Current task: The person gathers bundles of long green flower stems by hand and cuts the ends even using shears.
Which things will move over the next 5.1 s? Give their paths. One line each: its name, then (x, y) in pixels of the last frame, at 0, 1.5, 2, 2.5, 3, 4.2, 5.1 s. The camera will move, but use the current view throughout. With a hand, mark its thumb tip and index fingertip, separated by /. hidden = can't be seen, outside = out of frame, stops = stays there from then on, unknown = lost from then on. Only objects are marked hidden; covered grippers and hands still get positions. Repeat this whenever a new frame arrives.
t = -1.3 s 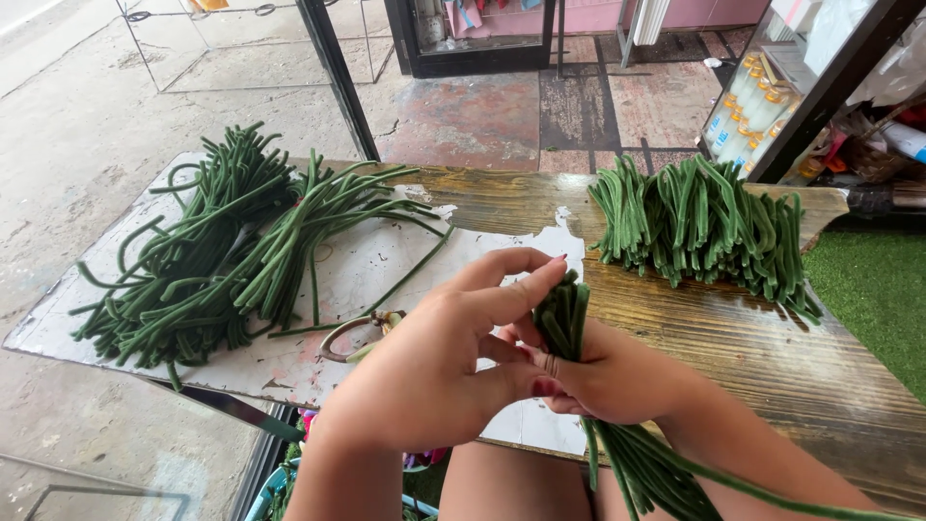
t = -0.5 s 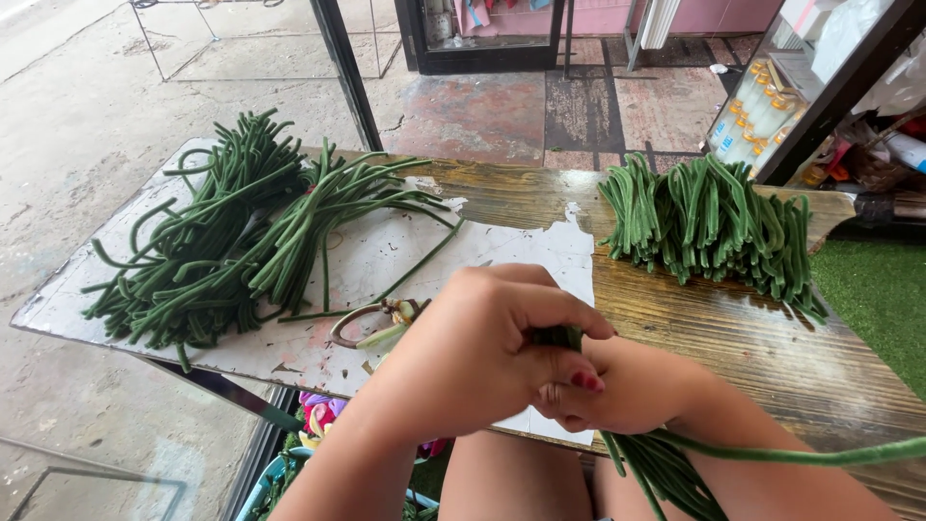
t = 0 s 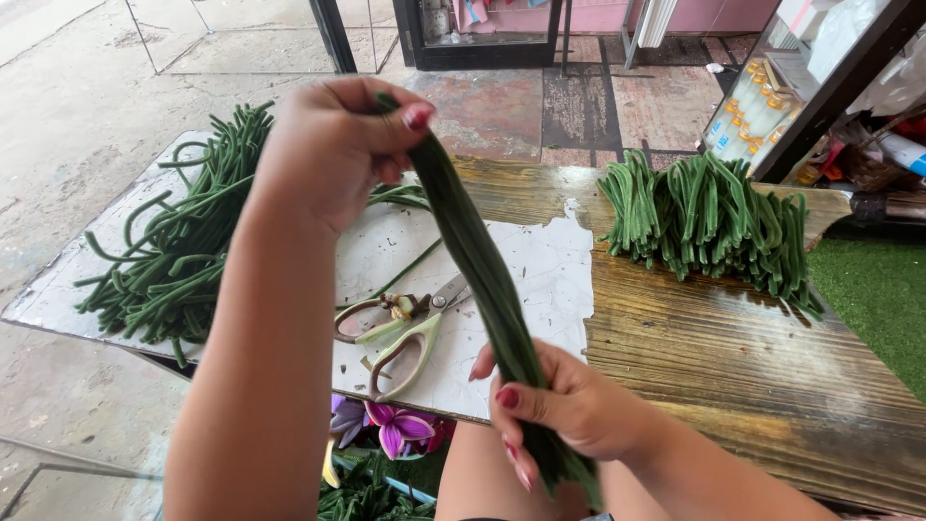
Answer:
bundle of green pipe-cleaner stems: (489, 282) (532, 330) (538, 334) (521, 336) (547, 223) (532, 246) (580, 323)
shears with pale green handles: (417, 318) (417, 318) (417, 318) (417, 318) (432, 334) (517, 341) (562, 383)
left hand: (430, 125)/(422, 124) (520, 310)/(531, 305) (470, 290)/(510, 268) (455, 291)/(511, 299) (404, 385)/(406, 309) (511, 373)/(556, 340) (585, 472)/(600, 386)
right hand: (502, 394)/(478, 387) (503, 382)/(496, 349) (501, 386)/(535, 394) (502, 330)/(517, 334) (526, 246)/(533, 261) (528, 271)/(540, 284) (579, 287)/(604, 314)

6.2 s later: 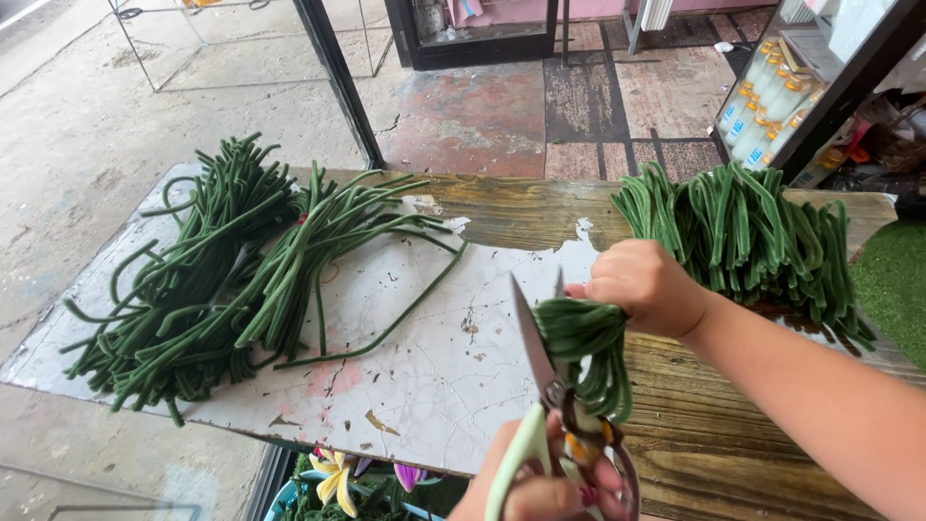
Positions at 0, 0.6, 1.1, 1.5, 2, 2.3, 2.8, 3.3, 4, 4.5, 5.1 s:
bundle of green pipe-cleaner stems: (593, 340) (601, 350) (609, 367) (609, 355) (610, 350) (605, 357) (606, 359) (592, 328) (578, 148) (570, 86) (542, 35)
shears with pale green handles: (558, 411) (549, 391) (553, 396) (551, 398) (549, 391) (548, 405) (541, 371) (524, 363) (363, 140) outside (402, 154)
left hand: (576, 489)/(605, 441) (577, 477)/(610, 432) (558, 493)/(604, 424) (566, 493)/(609, 430) (581, 462)/(596, 442) (587, 484)/(603, 474) (571, 436)/(595, 397) (543, 435)/(586, 369) (467, 181)/(358, 123) (480, 28)/outside (446, 139)/(447, 127)
right hand: (564, 298)/(604, 308) (572, 304)/(616, 307) (585, 320)/(622, 325) (575, 302)/(627, 305) (577, 300)/(623, 300) (574, 301)/(614, 302) (568, 314)/(613, 309) (563, 284)/(608, 281) (585, 183)/(602, 190) (573, 126)/(596, 132) (548, 106)/(578, 103)

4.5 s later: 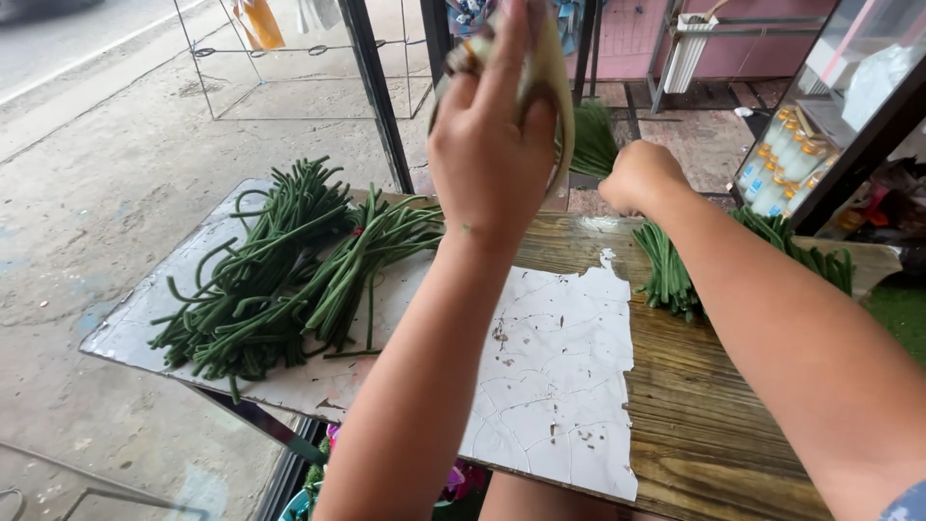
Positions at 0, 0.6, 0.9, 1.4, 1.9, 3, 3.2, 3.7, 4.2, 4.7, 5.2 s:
bundle of green pipe-cleaner stems: (602, 155) (580, 112) (576, 143) (560, 110) (570, 128) (613, 276) (614, 282) (602, 295) hidden hidden hidden
shears with pale green handles: (506, 61) (450, 205) (501, 163) (477, 230) (483, 186) (432, 301) (429, 297) (451, 323) stops
pile of short green stems: (738, 263) (738, 263) (738, 263) (738, 263) (738, 263) (738, 263) (738, 263) (792, 296) (761, 296) (777, 300) (802, 306)
left hand: (534, 110)/(517, 36) (489, 194)/(490, 183) (479, 202)/(486, 176) (481, 239)/(481, 234) (472, 201)/(477, 183) (430, 333)/(434, 297) (425, 317)/(423, 318) (562, 306)/(524, 269) (662, 308)/(648, 267) (641, 291)/(618, 278) (586, 268)/(580, 268)
right hand: (603, 190)/(624, 197) (582, 172)/(609, 170) (586, 184)/(605, 188) (578, 187)/(563, 180) (587, 197)/(569, 181) (590, 301)/(617, 289) (585, 301)/(637, 279) (793, 256)/(810, 231) (708, 269)/(771, 249) (767, 268)/(836, 239) (633, 331)/(628, 301)

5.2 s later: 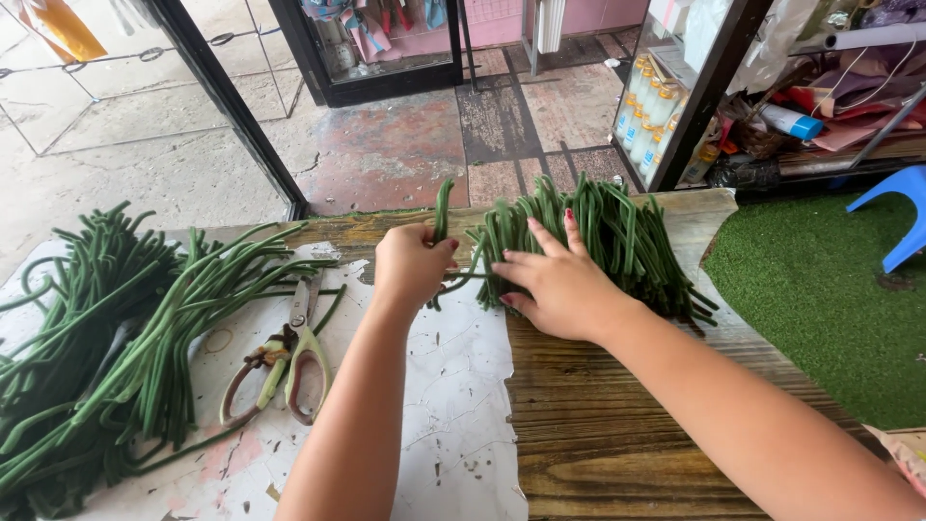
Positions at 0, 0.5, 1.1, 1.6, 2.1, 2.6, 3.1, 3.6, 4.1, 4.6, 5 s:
pile of short green stems: (596, 252) (551, 245) stops
small sprig of short green stems: (440, 239) (428, 259) (528, 266) (564, 308) (563, 323) (616, 396) (564, 349) (553, 377) (522, 327) (550, 341) (541, 375)
left hand: (451, 245)/(448, 245) (433, 258)/(439, 253) (508, 293)/(520, 260) (499, 289)/(499, 275) (512, 352)/(556, 324) (551, 370)/(562, 360) (525, 344)/(521, 335) (511, 324)/(508, 317) (477, 292)/(483, 295) (521, 328)/(538, 323) (523, 353)/(526, 370)
right hand: (505, 297)/(498, 268) (524, 251)/(521, 248) (524, 282)/(516, 275) (561, 309)/(555, 304) (569, 338)/(560, 302) (620, 399)/(622, 406) (568, 369)/(549, 334) (565, 335)/(542, 363) (535, 351)/(530, 361) (550, 357)/(540, 359) (549, 368)/(539, 373)

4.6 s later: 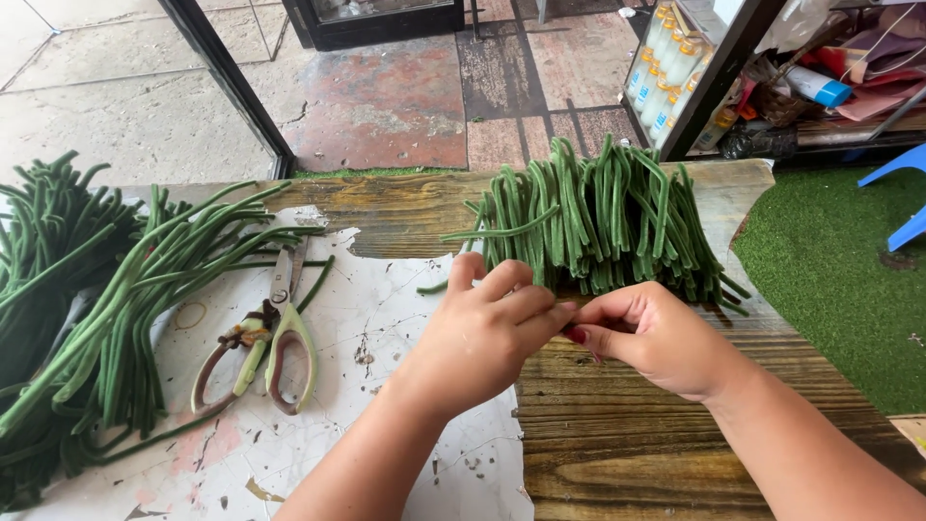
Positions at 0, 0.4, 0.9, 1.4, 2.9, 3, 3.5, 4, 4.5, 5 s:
small sprig of short green stems: (573, 324) (562, 360) (562, 335) (569, 355) (553, 316) (541, 314) (559, 321) (567, 305) (569, 360) (565, 335)
left hand: (545, 310)/(564, 306) (545, 337)/(546, 355) (546, 319)/(561, 327) (556, 333)/(582, 327) (535, 322)/(520, 342) (541, 316)/(524, 345) (559, 323)/(557, 298) (561, 321)/(570, 293) (555, 324)/(556, 330) (559, 349)/(546, 249)
right hand: (569, 339)/(557, 340) (570, 351)/(559, 356) (575, 327)/(577, 345) (590, 351)/(587, 353) (566, 336)/(553, 335) (565, 339)/(554, 335) (570, 325)/(556, 314) (576, 329)/(559, 322) (605, 344)/(548, 338) (569, 314)/(559, 314)

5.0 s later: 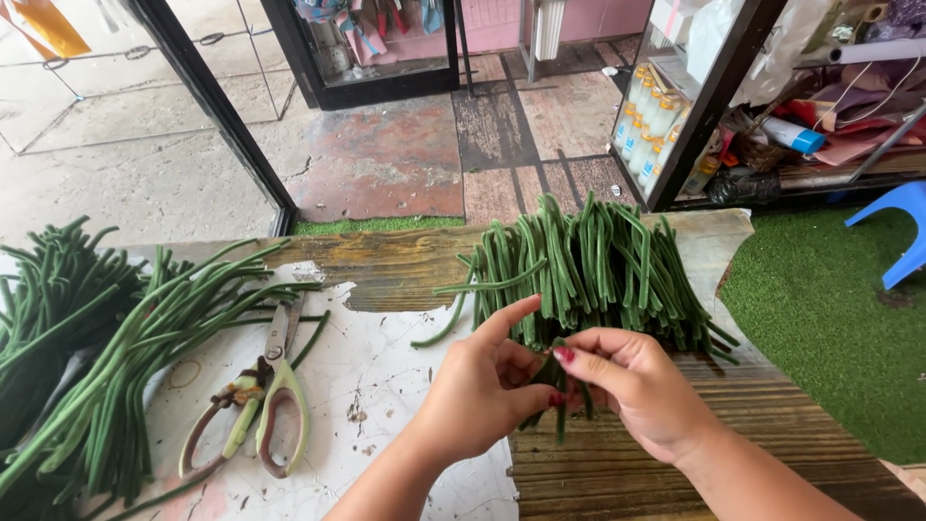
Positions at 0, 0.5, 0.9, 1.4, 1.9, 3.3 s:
small sprig of short green stems: (557, 382) (555, 394) (555, 385) (546, 399) (546, 396) (545, 380)
left hand: (552, 396)/(536, 300) (523, 390)/(554, 330) (544, 386)/(520, 417) (533, 381)/(506, 406) (536, 392)/(512, 407) (531, 381)/(527, 411)
right hand: (561, 362)/(551, 362) (552, 363)/(555, 385) (555, 352)/(557, 374) (549, 361)/(548, 379) (549, 359)/(543, 374) (549, 351)/(555, 371)

